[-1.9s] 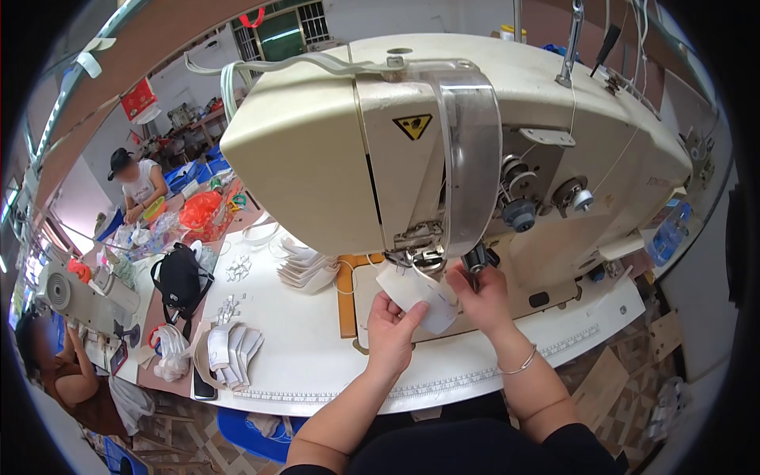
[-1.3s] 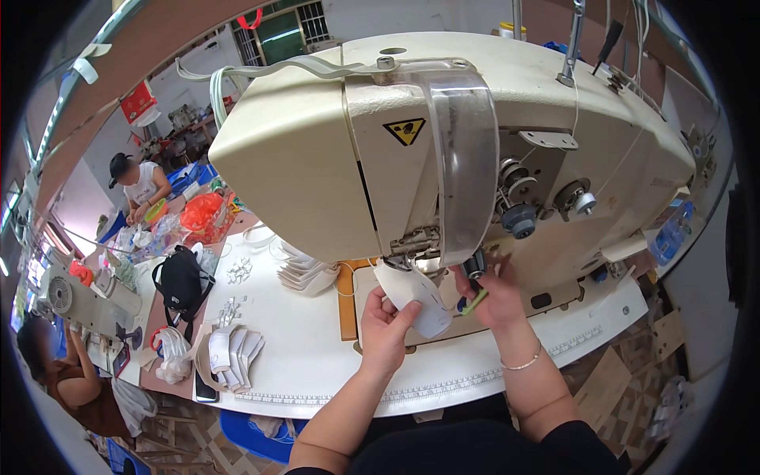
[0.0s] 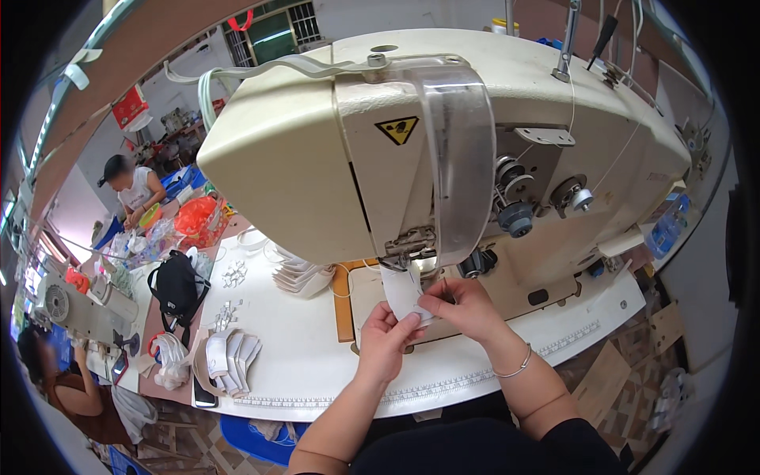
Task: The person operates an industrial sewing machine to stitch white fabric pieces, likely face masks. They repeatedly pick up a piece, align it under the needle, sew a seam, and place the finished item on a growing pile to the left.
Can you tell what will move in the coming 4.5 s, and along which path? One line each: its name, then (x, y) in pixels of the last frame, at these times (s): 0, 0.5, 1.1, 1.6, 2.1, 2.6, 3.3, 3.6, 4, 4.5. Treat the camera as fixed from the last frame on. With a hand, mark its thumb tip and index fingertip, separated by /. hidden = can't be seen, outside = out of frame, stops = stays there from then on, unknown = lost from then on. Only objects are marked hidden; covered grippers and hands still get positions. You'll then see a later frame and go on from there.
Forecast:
white fabric piece with strap: (405, 293) (401, 287) (396, 278) (392, 274) (391, 272) (388, 268) (375, 275) (370, 271) (386, 296) (388, 287)
green-handled thread snips: (446, 293) (450, 288) (448, 288) (478, 274) hidden hidden hidden hidden hidden hidden
left hand: (411, 310)/(403, 300) (403, 299)/(397, 289) (401, 288)/(392, 275) (397, 277)/(392, 265) (402, 279)/(389, 264) (396, 272)/(388, 260) (382, 279)/(381, 271) (383, 277)/(382, 269) (403, 325)/(409, 319) (393, 308)/(407, 284)
right hand: (423, 301)/(425, 301) (424, 296)/(426, 298) (423, 294)/(423, 297) (460, 268)/(466, 256) (434, 284)/(430, 273) (433, 291)/(421, 276) (432, 292)/(421, 276) (433, 292)/(422, 275) (432, 294)/(435, 293) (691, 170)/(684, 169)

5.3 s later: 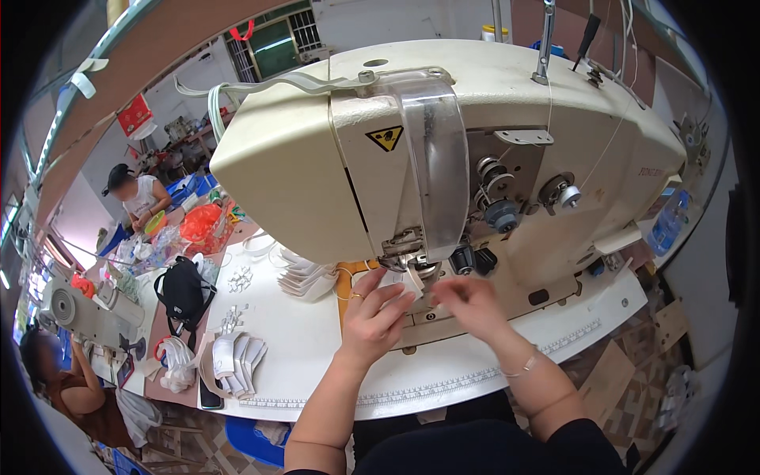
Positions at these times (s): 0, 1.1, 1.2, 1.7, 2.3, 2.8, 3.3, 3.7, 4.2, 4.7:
white fabric piece with strap: (393, 285) (375, 271) (375, 270) (213, 320) (227, 349) stops
white fabric piece with strap: hidden hidden hidden (304, 260) (306, 267) (392, 296) (396, 293) (393, 288) (394, 284) (378, 268)
green-handled thread snips: hidden hidden hidden hidden hidden (442, 320) (438, 321) (444, 318) (444, 316) (458, 331)
left hand: (393, 305)/(410, 295) (387, 279)/(379, 255) (387, 279)/(380, 258) (235, 328)/(210, 319) (322, 302)/(320, 299) (380, 278)/(379, 278) (380, 269)/(378, 270) (383, 284)/(377, 270) (389, 300)/(402, 289) (379, 271)/(388, 268)
right hand: (449, 289)/(446, 288) (445, 337)/(446, 331) (451, 349)/(449, 342) (456, 361)/(455, 354) (461, 359)/(459, 352) (416, 305)/(418, 311) (417, 298)/(417, 306) (423, 300)/(421, 307) (426, 298)/(420, 306) (439, 314)/(432, 321)

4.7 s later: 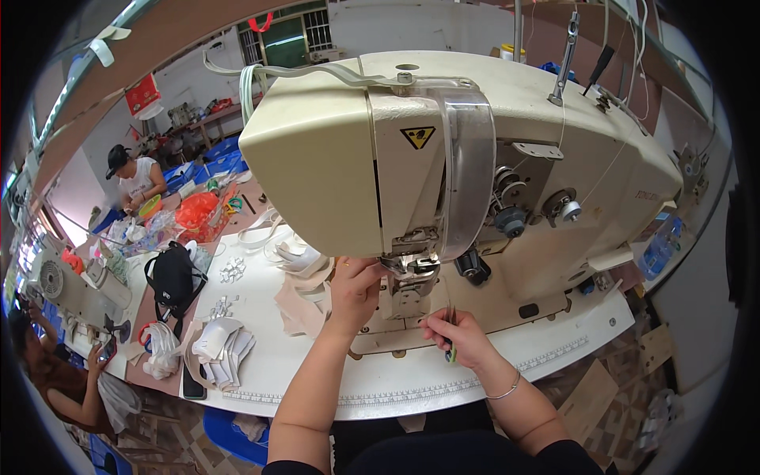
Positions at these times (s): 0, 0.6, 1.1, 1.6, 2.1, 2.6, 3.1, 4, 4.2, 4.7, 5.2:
white fabric piece with strap: (378, 268) (386, 277) (385, 304) (410, 305) (413, 307) (407, 302) (407, 303) (404, 299) (401, 298) (398, 290) (392, 280)
green-handled thread snips: (450, 337) (453, 343) (458, 324) (462, 301) (462, 299) (462, 296) (461, 294) (445, 301) (441, 298) (443, 291) hidden
left hand: (377, 272)/(386, 269) (385, 298)/(395, 282) (383, 278)/(375, 260) (401, 302)/(393, 285) (403, 304)/(398, 287) (405, 303)/(388, 280) (405, 304)/(390, 281) (397, 286)/(389, 270) (391, 279)/(383, 266) (400, 303)/(391, 294) (397, 290)/(391, 277)
right hand: (432, 319)/(425, 326) (433, 327)/(427, 331) (433, 313)/(428, 312) (454, 265)/(451, 272) (456, 264)/(458, 266) (447, 274)/(444, 278) (462, 256)/(458, 258) (420, 310)/(421, 308) (415, 306)/(418, 305) (418, 299)/(419, 300) (418, 296)/(419, 299)

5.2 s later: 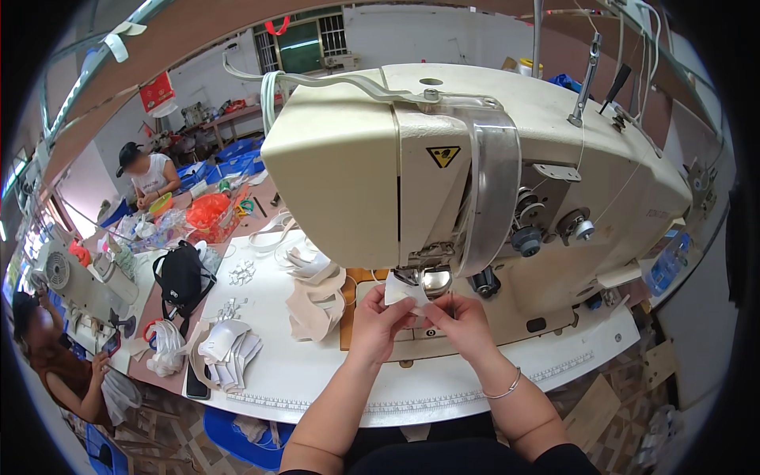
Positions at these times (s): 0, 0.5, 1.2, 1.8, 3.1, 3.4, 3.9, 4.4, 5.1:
white fabric piece with strap: (405, 291) (401, 287) (399, 281) (391, 287) (380, 283) (386, 291) (388, 314) (410, 303) (407, 300)
left hand: (409, 301)/(403, 287) (404, 289)/(399, 275) (400, 282)/(399, 270) (395, 295)/(396, 285) (397, 280)/(394, 276) (381, 293)/(395, 294) (418, 356)/(420, 340) (402, 323)/(423, 299) (398, 318)/(420, 308)
right hand: (429, 307)/(430, 310) (462, 290)/(470, 280) (436, 307)/(427, 293) (439, 308)/(435, 292) (685, 227)/(673, 224) (672, 264)/(673, 255) (425, 305)/(424, 309) (687, 242)/(682, 238) (676, 246)/(670, 241)

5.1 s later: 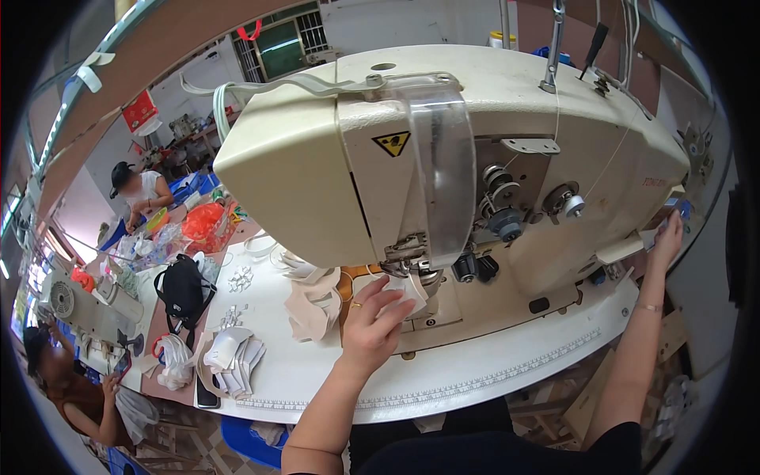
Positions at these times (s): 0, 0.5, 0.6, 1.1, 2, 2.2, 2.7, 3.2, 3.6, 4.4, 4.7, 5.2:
white fabric piece with strap: (398, 293) (392, 282) (391, 278) (378, 274) (215, 334) (224, 352) stops
white fabric piece with strap: hidden hidden hidden hidden (301, 266) (301, 266) (393, 334) (391, 307) (389, 303) (393, 291) (396, 288) (394, 278)
green-handled thread snips: hidden hidden hidden hidden hidden (439, 359) (441, 341) (444, 320) (440, 319) (459, 307) (454, 312) (445, 320)
left hand: (392, 312)/(412, 300) (385, 296)/(401, 293) (384, 291)/(399, 288) (383, 275)/(385, 275) (237, 336)/(219, 324) (301, 337)/(288, 318) (388, 325)/(383, 312) (394, 279)/(395, 276) (392, 275)/(393, 269) (394, 306)/(407, 298) (394, 303)/(407, 296) (387, 286)/(397, 283)
right hand: (674, 213)/(668, 208) (564, 297)/(566, 289) (541, 306)/(543, 299) (504, 330)/(507, 324) (457, 347)/(455, 344) (427, 357)/(423, 352) (415, 335)/(415, 327) (422, 297)/(419, 302) (420, 295)/(414, 299) (431, 304)/(436, 294) (440, 305)/(428, 292) (430, 296)/(421, 289)

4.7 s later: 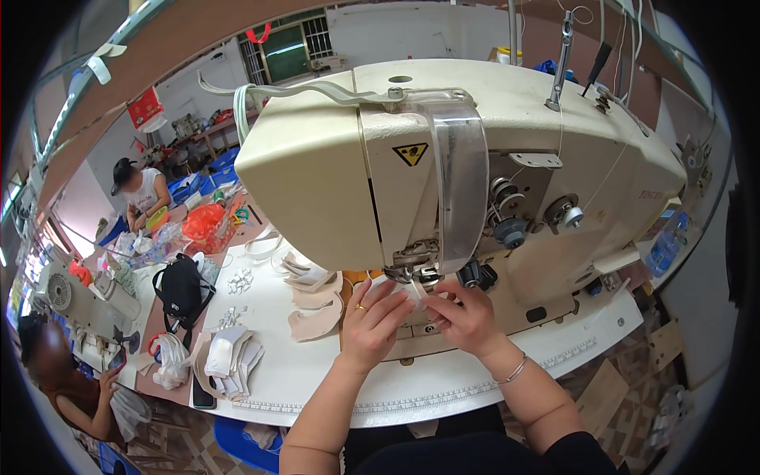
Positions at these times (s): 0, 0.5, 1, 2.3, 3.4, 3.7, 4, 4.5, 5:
white fabric piece with strap: (398, 293) (396, 284) (385, 277) (389, 285) (401, 310) (402, 314) (417, 310) (420, 315) (413, 310)
green-handled thread snips: (454, 318) (445, 326) (436, 333) (460, 305) (478, 299) (484, 297) (481, 298) (477, 301) (473, 303)
left hand: (395, 309)/(409, 302) (389, 291)/(399, 289) (387, 279)/(386, 281) (394, 310)/(397, 288) (391, 275)/(394, 268) (390, 280)/(390, 269) (398, 299)/(389, 283) (397, 293)/(383, 275) (418, 317)/(397, 297)
right hand: (440, 312)/(430, 298) (431, 303)/(423, 295) (434, 320)/(431, 312) (452, 271)/(459, 270) (454, 288)/(453, 284) (458, 279)/(466, 272) (445, 294)/(450, 288) (431, 308)/(436, 310) (473, 264)/(470, 265)

